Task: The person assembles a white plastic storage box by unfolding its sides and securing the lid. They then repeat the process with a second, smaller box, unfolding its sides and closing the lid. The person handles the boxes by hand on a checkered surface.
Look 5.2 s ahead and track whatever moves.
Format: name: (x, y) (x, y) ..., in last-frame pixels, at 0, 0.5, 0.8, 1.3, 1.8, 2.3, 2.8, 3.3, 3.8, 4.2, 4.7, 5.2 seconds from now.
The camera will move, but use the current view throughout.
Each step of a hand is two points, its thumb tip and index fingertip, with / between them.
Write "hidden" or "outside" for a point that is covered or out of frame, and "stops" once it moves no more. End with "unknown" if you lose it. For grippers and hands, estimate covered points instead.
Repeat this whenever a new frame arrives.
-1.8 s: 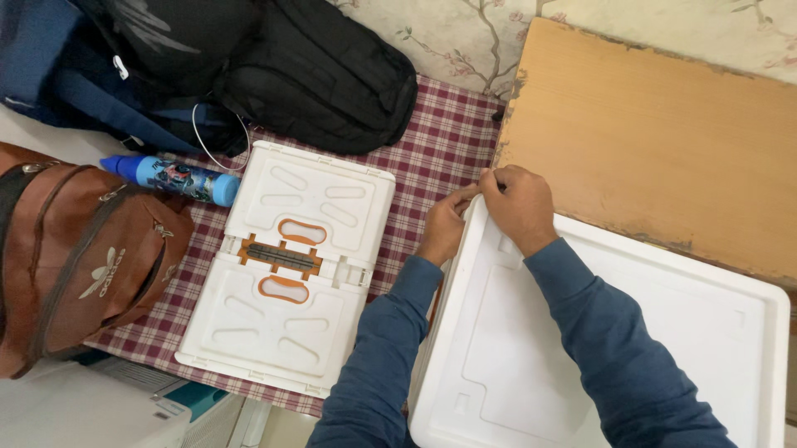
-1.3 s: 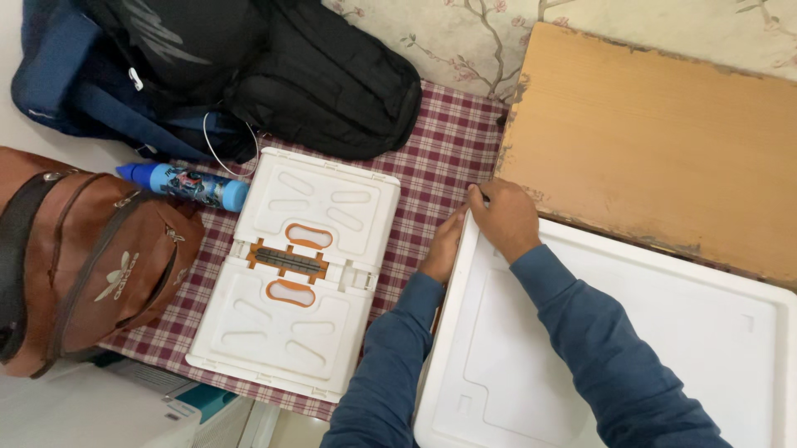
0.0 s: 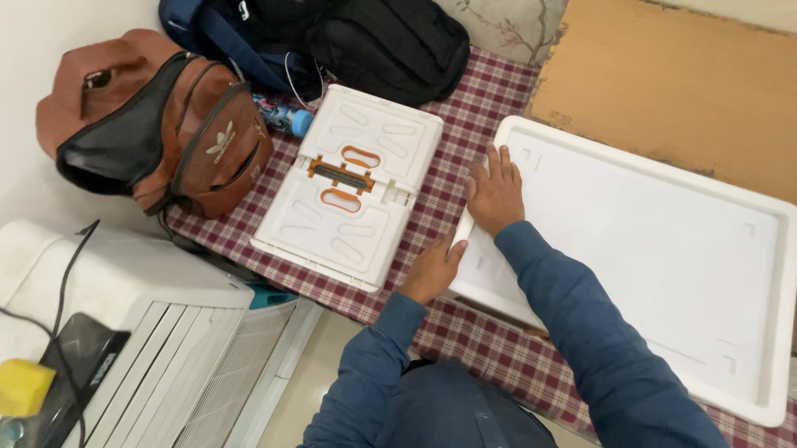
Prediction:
white lidded storage box with orange door handles: (616, 268) (616, 268) (616, 268) (616, 268) (616, 268) (616, 268) (616, 268) (616, 268) (616, 268) (616, 268) (604, 347) (680, 333)
left hand: (462, 244)/(453, 231) (444, 264)/(430, 240) (489, 297)/(477, 272) (586, 334)/(576, 301) (643, 351)/(635, 315) (687, 373)/(690, 331) (693, 377)/(694, 337) (595, 363)/(584, 326) (532, 332)/(549, 322) (536, 330)/(559, 318) (605, 351)/(624, 323) (707, 339)/(754, 302)
right hand: (470, 180)/(473, 166) (457, 268)/(469, 236) (498, 306)/(516, 273) (598, 339)/(622, 310) (651, 353)/(676, 328) (778, 378)/(796, 369) (766, 371)/(764, 374) (775, 414)/outside (604, 369)/(620, 355) (614, 369)/(637, 357) (676, 398)/(730, 379) outside

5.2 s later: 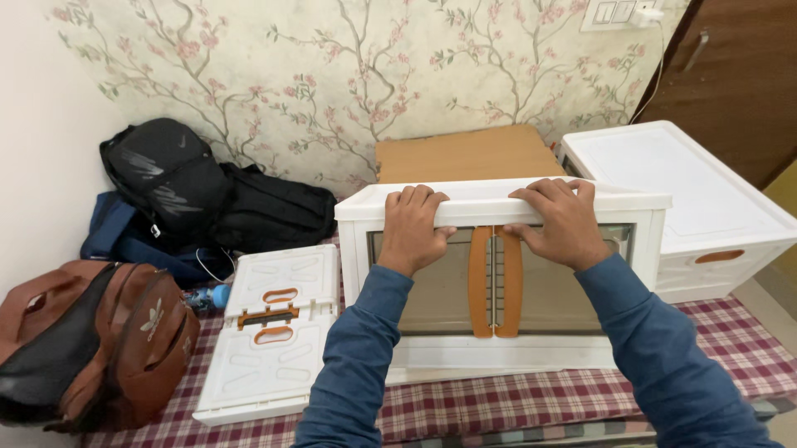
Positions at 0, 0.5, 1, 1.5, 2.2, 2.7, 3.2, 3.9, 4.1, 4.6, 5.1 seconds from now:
white lidded storage box with orange door handles: (498, 268) (505, 216) (507, 166) (495, 154) (483, 133) (484, 122) (480, 112) stops
left hand: (453, 232)/(445, 201) (461, 166)/(452, 132) (474, 135)/(468, 103) (465, 164)/(462, 138) (459, 155)/(456, 132) (462, 140)/(458, 120) (455, 128)/(452, 108) (456, 135)/(446, 107) (468, 156)/(453, 129) (475, 258)/(458, 238) (448, 346)/(433, 320)
right hand: (505, 231)/(515, 199) (520, 160)/(531, 124) (528, 127)/(537, 94) (514, 154)/(520, 128) (499, 148)/(506, 125) (498, 138)/(504, 115) (492, 124)/(499, 102) (490, 128)/(498, 93) (492, 145)/(503, 112) (478, 257)/(483, 233) (454, 346)/(452, 320)

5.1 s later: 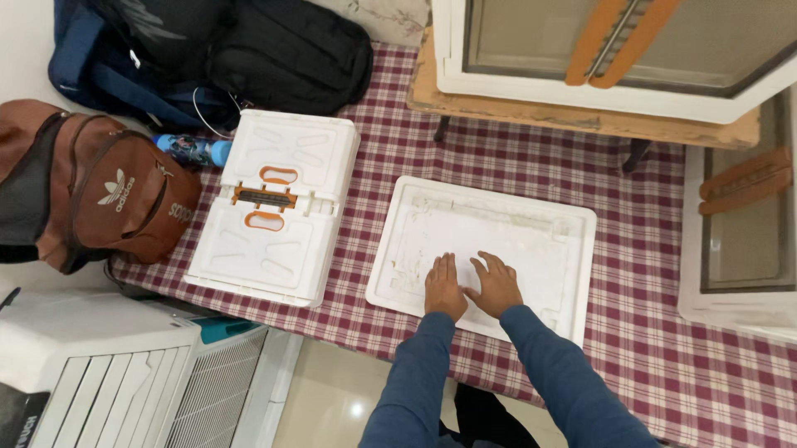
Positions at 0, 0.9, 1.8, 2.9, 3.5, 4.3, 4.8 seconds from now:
white rectangular plastic lid: (483, 258) (484, 259) (479, 261) (711, 317) outside outside (700, 257)
left hand: (460, 287)/(450, 253) (443, 320)/(451, 311) (434, 287)/(430, 273) (744, 306)/(730, 289) outside outside (736, 345)/(711, 298)
right hand: (467, 290)/(475, 258) (462, 328)/(463, 306) (452, 289)/(470, 272) (757, 318)/outside outside outside outside

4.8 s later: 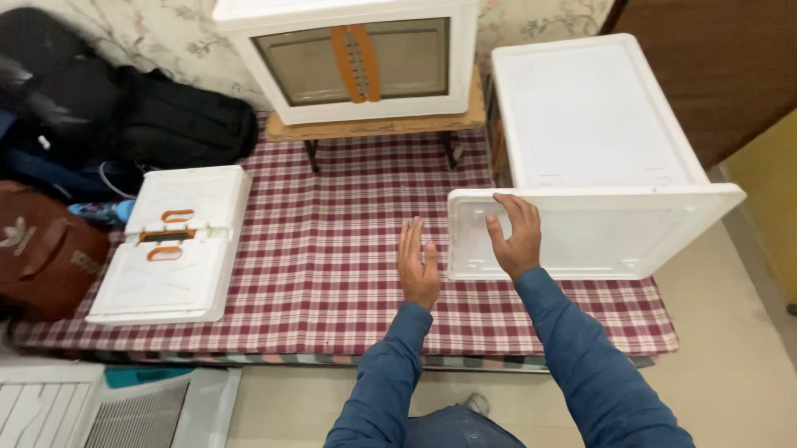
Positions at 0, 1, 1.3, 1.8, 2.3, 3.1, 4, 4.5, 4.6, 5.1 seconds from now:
collapsed white folding box with orange handles: (174, 239) (174, 239) (174, 239) (174, 239) (187, 243) (179, 237) (311, 250) (340, 232) (338, 233) (331, 247)
left hand: (431, 241)/(421, 219) (114, 337)/(118, 320) (92, 320)/(99, 309) (69, 276)/(82, 271) (88, 245)/(105, 244) (108, 221)/(126, 216) (186, 247)/(211, 231) (203, 257)/(225, 241) (203, 260)/(224, 244) (214, 268)/(231, 257)
right hand: (490, 216)/(496, 196) (217, 277)/(234, 266) (210, 252)/(228, 251) (214, 231)/(232, 238) (225, 241)/(237, 246) (211, 231)/(223, 238) (333, 285)/(344, 280) (351, 268)/(359, 265) (348, 269)/(357, 266) (336, 283)/(342, 281)

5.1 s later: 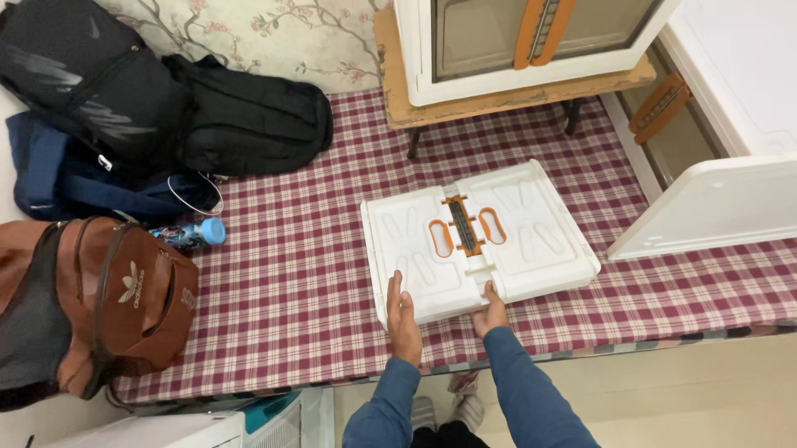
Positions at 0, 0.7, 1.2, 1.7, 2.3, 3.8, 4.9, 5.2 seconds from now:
collapsed white folding box with orange handles: (473, 239) (477, 238) (474, 249) (458, 268) (442, 283) (472, 243) (521, 245) (521, 257)
left hand: (404, 291)/(399, 271) (405, 288)/(401, 272) (399, 311)/(391, 294) (384, 313)/(371, 290) (326, 325)/(321, 302) (484, 283)/(468, 269) (572, 245)/(561, 230) (539, 261)/(525, 242)
right hand: (490, 279)/(487, 274) (485, 286)/(505, 286) (474, 283)/(478, 284) (402, 289)/(409, 286) (334, 309)/(350, 304) (500, 294)/(499, 280) (643, 232)/(644, 219) (623, 247)/(624, 244)

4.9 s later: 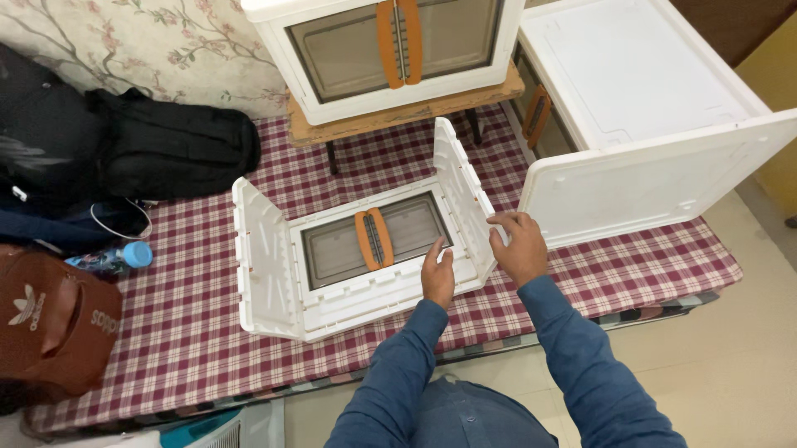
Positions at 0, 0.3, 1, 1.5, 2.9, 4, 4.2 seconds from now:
collapsed white folding box with orange handles: (377, 251) (364, 260) (333, 285) (330, 290) (358, 372) (331, 358) (354, 340)
left hand: (449, 251)/(443, 238) (412, 268)/(401, 250) (236, 335)/(217, 321) (236, 374)/(213, 351) outside (249, 394)/(241, 365) (273, 400)/(267, 375)
right hand: (491, 232)/(491, 220) (457, 246)/(461, 243) (290, 329)/(300, 338) (286, 354)/(277, 354) (400, 440)/(394, 439) outside/(401, 441) (384, 446)/(401, 443)

